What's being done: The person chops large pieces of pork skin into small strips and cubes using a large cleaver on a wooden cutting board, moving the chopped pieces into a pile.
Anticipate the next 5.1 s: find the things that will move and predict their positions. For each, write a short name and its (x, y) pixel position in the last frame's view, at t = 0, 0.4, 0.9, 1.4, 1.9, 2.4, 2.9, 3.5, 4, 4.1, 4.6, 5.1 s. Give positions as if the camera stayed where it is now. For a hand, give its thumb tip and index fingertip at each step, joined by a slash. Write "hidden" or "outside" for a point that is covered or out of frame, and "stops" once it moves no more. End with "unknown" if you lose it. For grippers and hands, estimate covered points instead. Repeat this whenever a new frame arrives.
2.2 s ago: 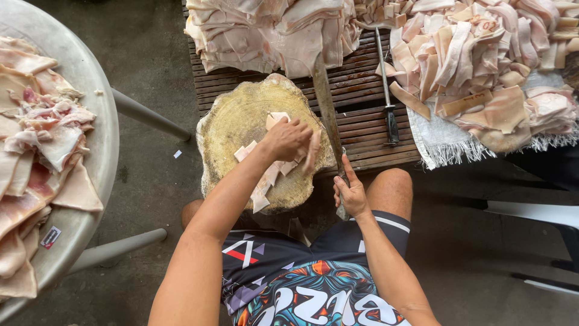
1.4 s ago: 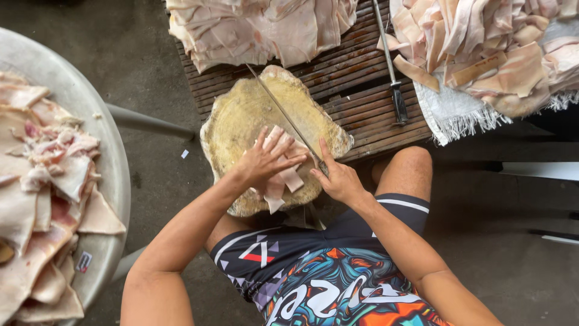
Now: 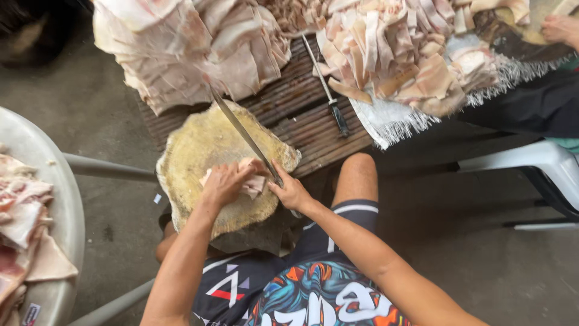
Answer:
large cleaver: (248, 139) (256, 149) (251, 124) (258, 144) (243, 107) (204, 61) (257, 144) (255, 151) (252, 143) (251, 143) (248, 140) (249, 145)
bunch of pale pork skin strips: (246, 178) (235, 160) outside hidden hidden hidden hidden hidden hidden hidden hidden hidden
pork skin slab with pink streaks: hidden outside outside outside outside (198, 135) (201, 150) (210, 193) (201, 183) (195, 173) (185, 177) (199, 179)
left hand: (238, 184)/(248, 169) (245, 170)/(231, 150) outside (138, 15)/(128, 27) (144, 14)/(137, 13) (198, 156)/(191, 145) (223, 170)/(217, 162) (225, 223)/(231, 204) (217, 197)/(216, 179) (201, 187)/(196, 170) (152, 198)/(162, 187) (206, 147)/(207, 147)
right hand: (269, 185)/(274, 159) (273, 187)/(273, 165) (277, 176)/(278, 150) (281, 184)/(280, 168) (264, 159)/(266, 138) (237, 119)/(235, 95) (281, 194)/(281, 176) (283, 195)/(280, 184) (281, 189)/(277, 179) stops

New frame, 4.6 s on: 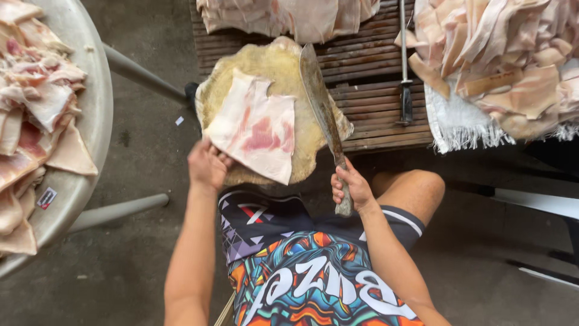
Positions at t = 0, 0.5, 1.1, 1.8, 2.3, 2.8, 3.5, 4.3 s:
large cleaver: (323, 110) (321, 116) (321, 115) (316, 114) (296, 121) (308, 119) (276, 113) (282, 116)
pork skin slab with pink streaks: (255, 129) (272, 137) (249, 124) (274, 145) (270, 138) (288, 138) (280, 142) (259, 152)
left hand: (213, 138)/(222, 128) (284, 103)/(280, 103) (217, 155)/(222, 143) (251, 151)/(255, 147) (242, 140)/(247, 135) (271, 115)/(269, 108) (241, 122)/(237, 115) (225, 137)/(224, 136)
right hand: (340, 171)/(336, 160) (338, 170)/(334, 159) (340, 173)/(335, 161) (327, 177)/(332, 153) (322, 192)/(326, 164) (321, 189)/(328, 162) (310, 193)/(310, 164) (315, 185)/(313, 162)

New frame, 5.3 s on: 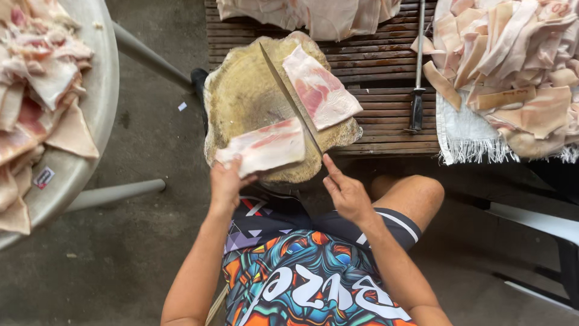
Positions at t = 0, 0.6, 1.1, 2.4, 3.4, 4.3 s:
large cleaver: (293, 104) (331, 101) (301, 114) (288, 98) (284, 112) (274, 125)
pork skin slab with pink streaks: (264, 148) (277, 150) (274, 154) (284, 140) (287, 133) (268, 153)
left hand: (239, 155)/(239, 152) (255, 168)/(253, 162) (257, 160)/(256, 151) (252, 161)/(254, 155) (253, 155)/(257, 150) (257, 165)/(258, 167)
right hand: (326, 181)/(327, 156) (341, 211)/(353, 188) (325, 178)/(326, 155) (322, 192)/(322, 166) (318, 194)/(316, 171) (308, 204)/(307, 178)

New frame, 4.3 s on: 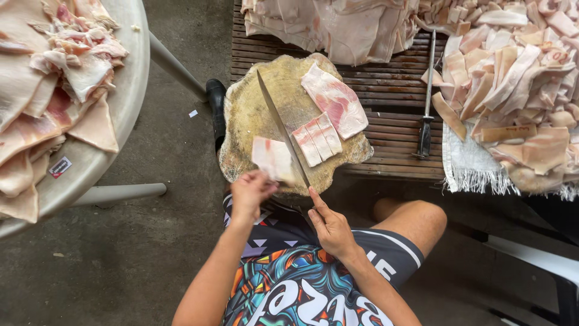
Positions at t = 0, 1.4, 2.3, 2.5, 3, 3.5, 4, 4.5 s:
large cleaver: (284, 133) (283, 113) (278, 137) (279, 137) (285, 120) (296, 144) (408, 117) (392, 116)
pork skin slab with pink streaks: (274, 159) (282, 149) (279, 153) (281, 154) (274, 165) (278, 163) hidden hidden
half slab of pork skin with red patch: (335, 100) (335, 100) (335, 100) (335, 100) (335, 100) (335, 100) (335, 100) (352, 113)
bunch of pink-streaked pork skin strips: (317, 139) (317, 139) (317, 139) (317, 139) (317, 139) (317, 139) (327, 137) (332, 131)
left hand: (262, 170)/(262, 172) (266, 174)/(268, 179) (275, 160)/(259, 135) (276, 159)/(264, 144) (264, 159)/(263, 154) (274, 155)/(271, 151) (360, 142)/(335, 109) (337, 117)/(332, 104)
right hand: (311, 213)/(312, 187) (320, 213)/(323, 186) (307, 205)/(308, 180) (306, 204)/(306, 178) (312, 212)/(314, 186) (329, 216)/(330, 192) (378, 198)/(398, 177) (375, 191)/(391, 169)

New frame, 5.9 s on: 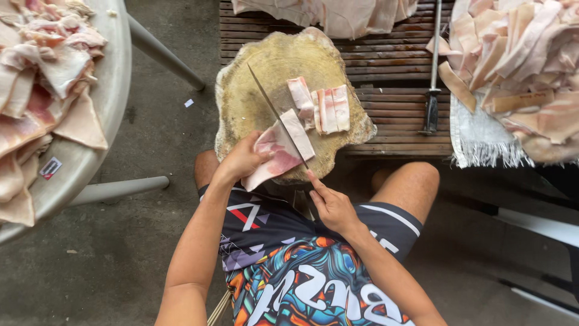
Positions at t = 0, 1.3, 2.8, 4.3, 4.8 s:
large cleaver: (280, 122) (273, 114) (276, 103) (280, 115) (267, 134)
half slab of pork skin with red patch: (279, 150) (275, 145) (273, 141) (277, 137) (278, 137)
left hand: (272, 153)/(266, 135) (259, 151)/(256, 142) (256, 150)/(254, 138) (253, 147)/(252, 142) (253, 146)/(252, 143)

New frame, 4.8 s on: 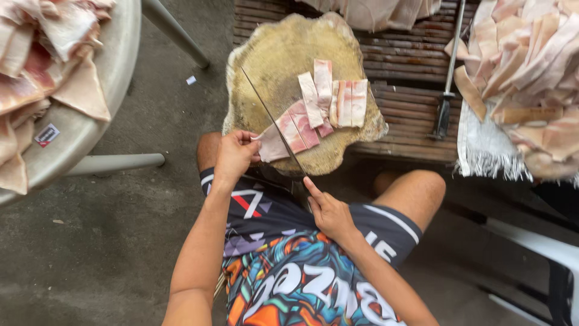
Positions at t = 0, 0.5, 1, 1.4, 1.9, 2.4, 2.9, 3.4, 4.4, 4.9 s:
large cleaver: (277, 129) (276, 99) (278, 119) (382, 96) (393, 100) (398, 108) (373, 109) (361, 118) (354, 117) (350, 118)
bunch of pink-streaked pork skin strips: (337, 100) (337, 100) (337, 100) (333, 105) (324, 109) (319, 109) (318, 115) (324, 115) (330, 116) (346, 128)
left hand: (260, 140)/(259, 137) (243, 142)/(243, 136) (273, 140)/(264, 123) (315, 115)/(325, 103) (326, 137)/(344, 104) (319, 137)/(356, 105) (288, 151)/(331, 112) (311, 126)/(343, 112) (317, 132)/(307, 104) (335, 155)/(326, 110)
right hand: (310, 198)/(307, 173) (320, 210)/(325, 187) (317, 191)/(317, 167) (363, 183)/(381, 160) (374, 176)/(390, 155) (376, 173)/(393, 154) (367, 174)/(378, 151) (360, 171)/(369, 147) (357, 179)/(366, 154) (364, 175)/(367, 152)

